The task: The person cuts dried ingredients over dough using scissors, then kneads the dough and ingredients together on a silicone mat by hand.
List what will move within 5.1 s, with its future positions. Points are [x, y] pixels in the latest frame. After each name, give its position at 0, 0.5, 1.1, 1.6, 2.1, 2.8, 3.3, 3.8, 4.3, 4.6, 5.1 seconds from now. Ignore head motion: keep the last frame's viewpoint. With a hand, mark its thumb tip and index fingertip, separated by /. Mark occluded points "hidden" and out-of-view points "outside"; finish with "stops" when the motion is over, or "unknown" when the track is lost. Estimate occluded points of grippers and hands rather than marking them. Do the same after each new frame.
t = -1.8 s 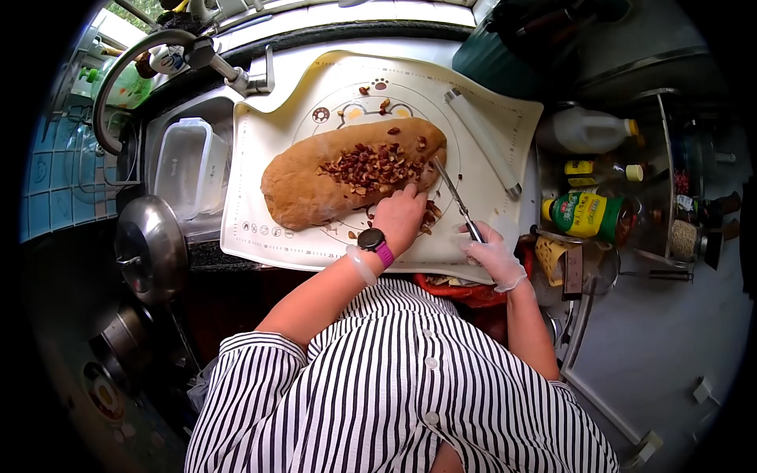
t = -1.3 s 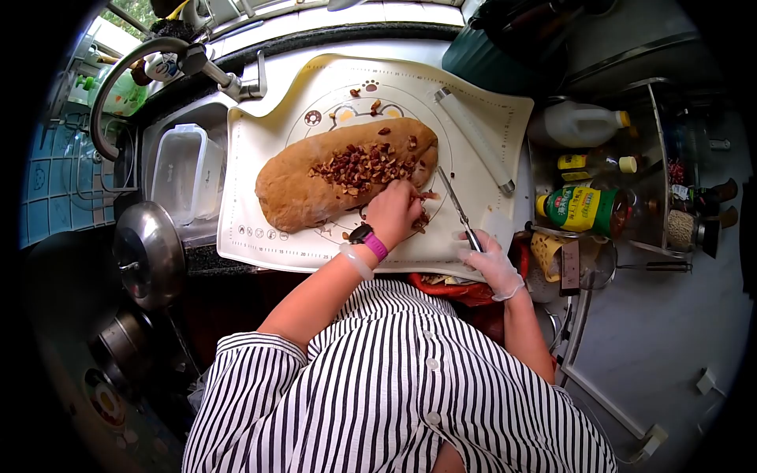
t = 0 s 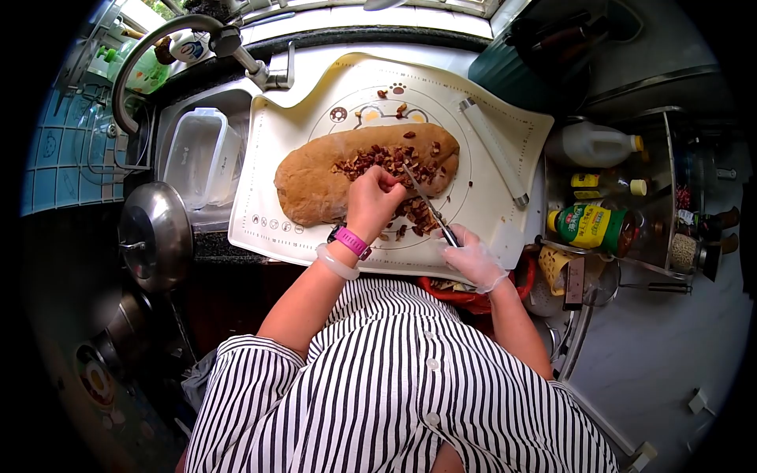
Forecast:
black-handled kitchen scissors: [436, 216] [433, 215] [430, 218] [436, 220] [450, 221] [474, 228] [449, 232] [435, 220] [430, 219] [438, 217] [427, 219]
right hand: [442, 249]/[438, 237] [441, 251]/[439, 234] [441, 252]/[442, 232] [440, 251]/[443, 240] [448, 241]/[454, 236] [472, 260]/[472, 251] [448, 261]/[452, 247] [443, 254]/[446, 237] [441, 247]/[450, 225] [441, 247]/[449, 233] [438, 250]/[446, 227]

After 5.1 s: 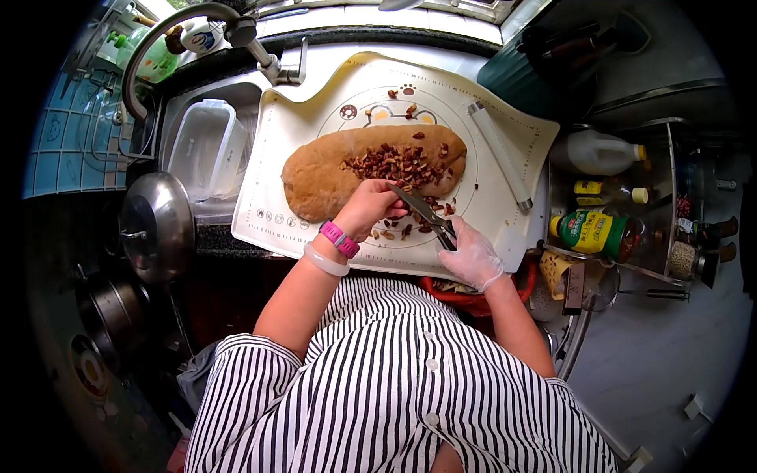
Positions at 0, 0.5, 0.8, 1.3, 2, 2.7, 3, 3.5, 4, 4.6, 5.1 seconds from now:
black-handled kitchen scissors: [433, 219] [457, 224] [472, 224] [469, 234] [455, 234] [444, 221] [441, 219] [444, 222] [478, 218] [479, 229] [455, 228]
left hand: [398, 191]/[405, 194] [384, 178]/[385, 167] [421, 226]/[419, 217] [425, 230]/[422, 219] [417, 202]/[421, 201] [407, 193]/[413, 193] [405, 193]/[413, 190] [406, 194]/[413, 195] [436, 232]/[431, 226] [435, 215]/[433, 212] [428, 201]/[431, 206]
right hand: [443, 249]/[452, 227] [451, 242]/[461, 235] [470, 253]/[476, 245] [467, 264]/[475, 252] [457, 268]/[463, 245] [456, 251]/[460, 237] [453, 250]/[460, 229] [457, 251]/[465, 235] [473, 249]/[483, 234] [476, 259]/[487, 241] [464, 257]/[466, 232]

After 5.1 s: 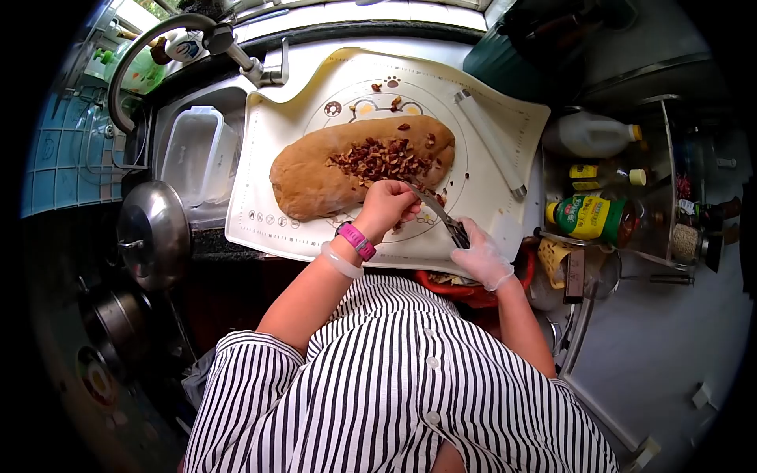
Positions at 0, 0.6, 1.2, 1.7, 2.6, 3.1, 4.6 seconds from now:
black-handled kitchen scissors: [446, 219] [435, 211] [469, 206] [473, 222] [462, 220] [477, 222] [449, 217]
left hand: [416, 193]/[419, 197] [399, 185]/[406, 182] [430, 206]/[439, 196] [429, 197]/[425, 195] [420, 195]/[412, 199] [440, 206]/[432, 201] [405, 185]/[394, 174]
right hand: [455, 248]/[457, 223] [448, 236]/[457, 219] [467, 235]/[477, 218] [475, 253]/[485, 230] [466, 246]/[472, 233] [476, 249]/[482, 237] [453, 245]/[459, 231]

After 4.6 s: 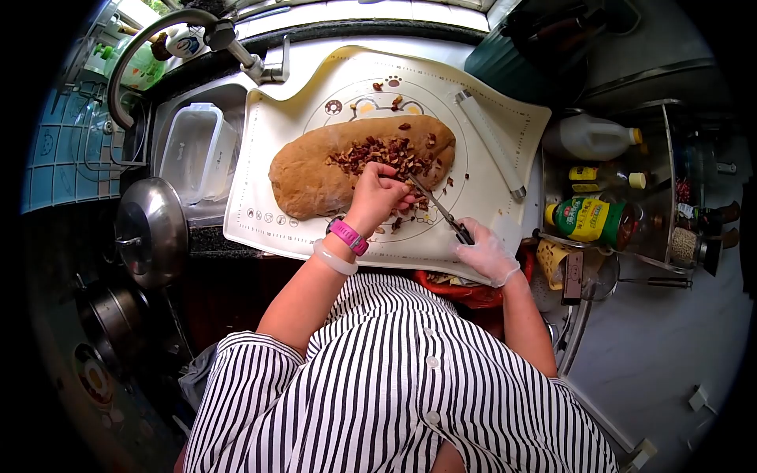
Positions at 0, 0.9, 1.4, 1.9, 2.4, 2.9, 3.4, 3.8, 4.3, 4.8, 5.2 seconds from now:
black-handled kitchen scissors: [448, 218] [461, 214] [461, 222] [465, 224] [467, 224] [448, 219] [438, 213] [442, 212] [453, 216] [456, 221] [457, 226]
left hand: [405, 185]/[394, 173] [407, 210]/[406, 196] [422, 207]/[414, 195] [422, 203]/[419, 197] [426, 199]/[422, 193] [402, 179]/[407, 178] [399, 183]/[387, 170] [400, 176]/[385, 160] [388, 219]/[390, 207] [400, 219]/[400, 214] [414, 201]/[408, 195]
right hand: [453, 246]/[458, 232] [459, 240]/[469, 228] [458, 246]/[469, 235] [461, 249]/[471, 236] [464, 249]/[474, 236] [447, 246]/[457, 231] [439, 240]/[449, 229] [444, 237]/[452, 222] [451, 239]/[461, 227] [453, 248]/[464, 234] [454, 252]/[465, 237]

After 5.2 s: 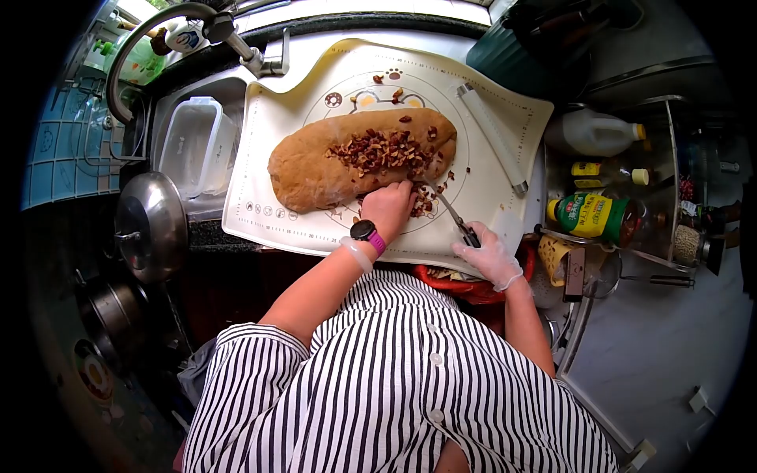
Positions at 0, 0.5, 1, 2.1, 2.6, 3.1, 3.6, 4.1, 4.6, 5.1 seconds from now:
black-handled kitchen scissors: [458, 220] [452, 219] [442, 211] [436, 201] [464, 195] [478, 191] [501, 185] [535, 190] [535, 133] outside
left hand: [414, 195]/[408, 189] [412, 188]/[411, 186] [403, 181]/[405, 180] [379, 169]/[390, 153] [357, 164]/[363, 153] [435, 251]/[439, 250] [454, 256]/[455, 249] [477, 258]/[479, 251] [451, 231]/[457, 235] [327, 222]/[334, 225]
right hand: [454, 246]/[466, 232] [453, 250]/[463, 228] [449, 239]/[454, 219] [447, 228]/[458, 208] [475, 228]/[482, 204] [464, 209]/[451, 196] [491, 185]/[468, 177] [531, 183]/[507, 175] [548, 105]/[497, 100] [548, 0]/outside

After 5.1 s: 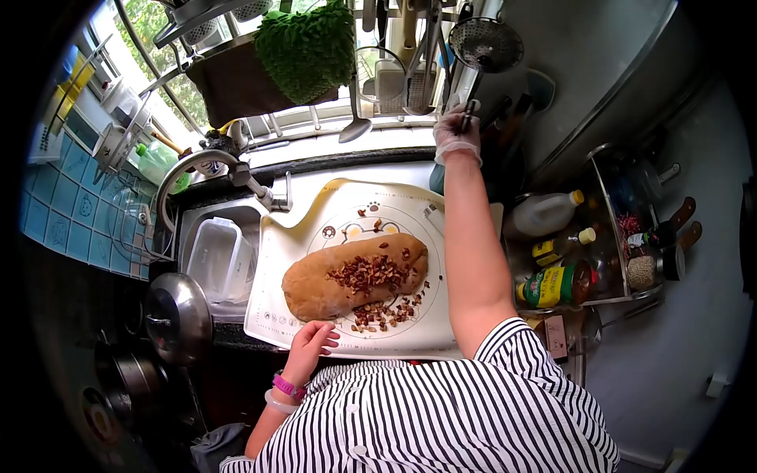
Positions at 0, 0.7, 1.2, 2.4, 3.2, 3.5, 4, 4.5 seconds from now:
loose translucent disposable glove: hidden outside outside outside [201, 438] [234, 447] outside outside
left hand: [327, 326]/[333, 328] [282, 327]/[291, 335] [293, 411]/[296, 410] outside [220, 450]/[222, 451] [249, 446]/[253, 443] outside outside
right hand: [477, 113]/[464, 100] [320, 287]/[323, 258] [331, 285]/[327, 254] [349, 254]/[360, 227] [234, 464]/[226, 448] [256, 454]/[261, 448] outside outside

